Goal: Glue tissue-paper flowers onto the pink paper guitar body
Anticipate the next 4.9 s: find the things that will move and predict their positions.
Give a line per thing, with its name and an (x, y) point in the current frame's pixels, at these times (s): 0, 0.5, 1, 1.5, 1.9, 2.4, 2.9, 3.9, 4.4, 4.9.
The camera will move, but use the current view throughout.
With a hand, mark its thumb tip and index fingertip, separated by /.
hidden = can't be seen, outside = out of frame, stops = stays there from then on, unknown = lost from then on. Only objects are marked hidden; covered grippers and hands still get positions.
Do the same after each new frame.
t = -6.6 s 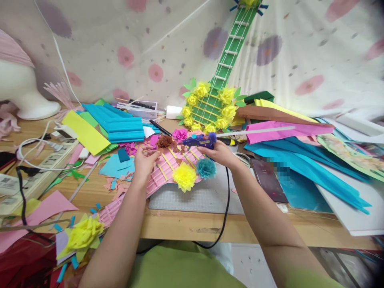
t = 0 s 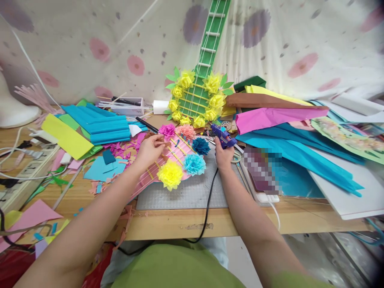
blue hot glue gun: hidden (223, 137) (221, 135) (190, 133) (171, 141) (172, 141) (171, 138) (218, 140) (216, 142) (217, 143)
brown tissue-paper flower: (160, 142) (158, 141) (152, 138) stops
left hand: (165, 146)/(165, 136) (158, 147)/(162, 134) (146, 144)/(138, 132) (149, 149)/(138, 142) (147, 149)/(135, 142) (148, 149)/(135, 143) (150, 150)/(136, 142) (143, 146)/(130, 140) (139, 143)/(125, 142) (129, 142)/(116, 135)

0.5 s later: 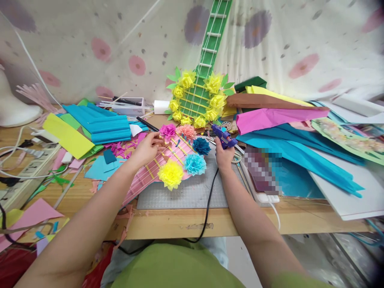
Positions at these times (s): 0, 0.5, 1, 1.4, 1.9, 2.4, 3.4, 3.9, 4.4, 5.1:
blue hot glue gun: (223, 138) (222, 135) (191, 133) (173, 141) (173, 141) (173, 138) (218, 140) (217, 142) (218, 143) (214, 142)
brown tissue-paper flower: (158, 141) (152, 138) stops
left hand: (159, 147)/(162, 134) (147, 143)/(139, 131) (149, 148)/(139, 141) (148, 149)/(135, 142) (149, 149)/(136, 142) (150, 149)/(137, 142) (143, 146)/(130, 140) (140, 143)/(126, 142) (130, 141)/(117, 135) (132, 146)/(123, 139)
right hand: (217, 138)/(217, 139) (216, 136)/(215, 137) (184, 141)/(185, 139) (168, 150)/(167, 145) (168, 150)/(168, 144) (167, 147)/(167, 143) (212, 143)/(218, 146) (211, 145)/(221, 144) (212, 147)/(220, 144) (212, 159)/(221, 159)

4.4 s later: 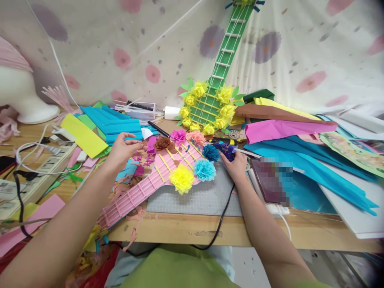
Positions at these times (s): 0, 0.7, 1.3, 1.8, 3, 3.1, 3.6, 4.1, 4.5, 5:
blue hot glue gun: (227, 150) (225, 149) (225, 149) (225, 149) (225, 149) (225, 149) (225, 149) (225, 149) (228, 150) (234, 139)
left hand: (145, 144)/(134, 137) (145, 148)/(137, 141) (142, 147)/(135, 141) (157, 149)/(148, 144) (157, 145)/(158, 144) (156, 144)/(156, 143) (162, 143)/(161, 139) (177, 160)/(181, 155) (176, 161)/(180, 156) (173, 153)/(170, 147)
right hand: (221, 153)/(229, 152) (222, 166)/(230, 166) (151, 155)/(150, 150) (161, 146)/(154, 143) (161, 145)/(155, 143) (161, 145)/(155, 142) (190, 138)/(188, 138) (220, 159)/(218, 159) (228, 157)/(235, 155) (226, 142)/(228, 144)

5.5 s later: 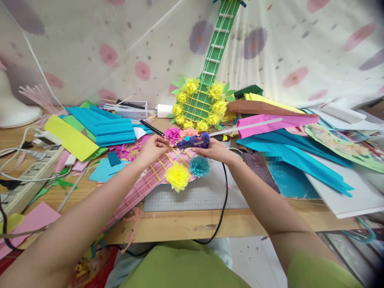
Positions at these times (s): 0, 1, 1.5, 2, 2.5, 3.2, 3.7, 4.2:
blue hot glue gun: (197, 142) (194, 141) (193, 140) (223, 131) (218, 145) stops
brown tissue-paper flower: (162, 143) (161, 143) (161, 142) (156, 140) stops
left hand: (170, 149)/(166, 143) (170, 150)/(165, 143) (171, 150)/(165, 143) (167, 144)/(159, 138) (153, 139)/(143, 131) (145, 141)/(135, 134) (145, 147)/(134, 142) (151, 150)/(142, 148)
right hand: (190, 150)/(191, 150) (188, 150)/(190, 150) (188, 148)/(188, 146) (215, 135)/(215, 139) (212, 148)/(216, 148) (196, 150)/(207, 153) (153, 150)/(147, 138) (155, 148)/(150, 137)

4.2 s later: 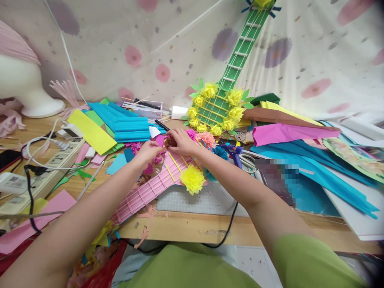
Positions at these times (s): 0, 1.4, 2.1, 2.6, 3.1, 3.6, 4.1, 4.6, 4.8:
left hand: (167, 150)/(159, 146) (169, 157)/(167, 152) (170, 149)/(168, 153) (170, 148)/(167, 151) (169, 146)/(168, 144) (166, 148)/(168, 140) (169, 147)/(170, 140) (164, 141)/(163, 133) (154, 131)/(155, 136)
right hand: (169, 147)/(166, 137) (173, 145)/(169, 137) (174, 144)/(169, 137) (173, 144)/(169, 137) (175, 144)/(170, 137) (185, 147)/(181, 138) (196, 146)/(193, 138) (218, 147)/(219, 149) (229, 152)/(235, 160)

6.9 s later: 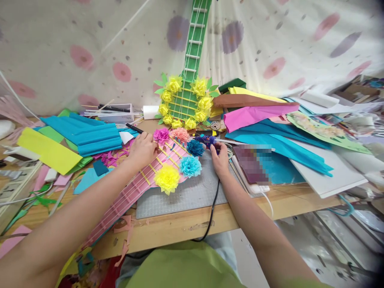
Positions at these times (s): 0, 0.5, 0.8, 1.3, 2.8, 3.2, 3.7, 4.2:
blue hot glue gun: (208, 142) (208, 141) (209, 141) (214, 130) (166, 138) stops
left hand: (157, 149)/(155, 150) (154, 147)/(153, 149) (150, 146)/(149, 148) (143, 145)/(139, 142) (148, 146)/(143, 144) stops
right hand: (212, 146)/(214, 144) (212, 146)/(214, 145) (208, 145)/(212, 143) (209, 135)/(211, 138) (164, 147)/(172, 149) (164, 146)/(172, 148) stops

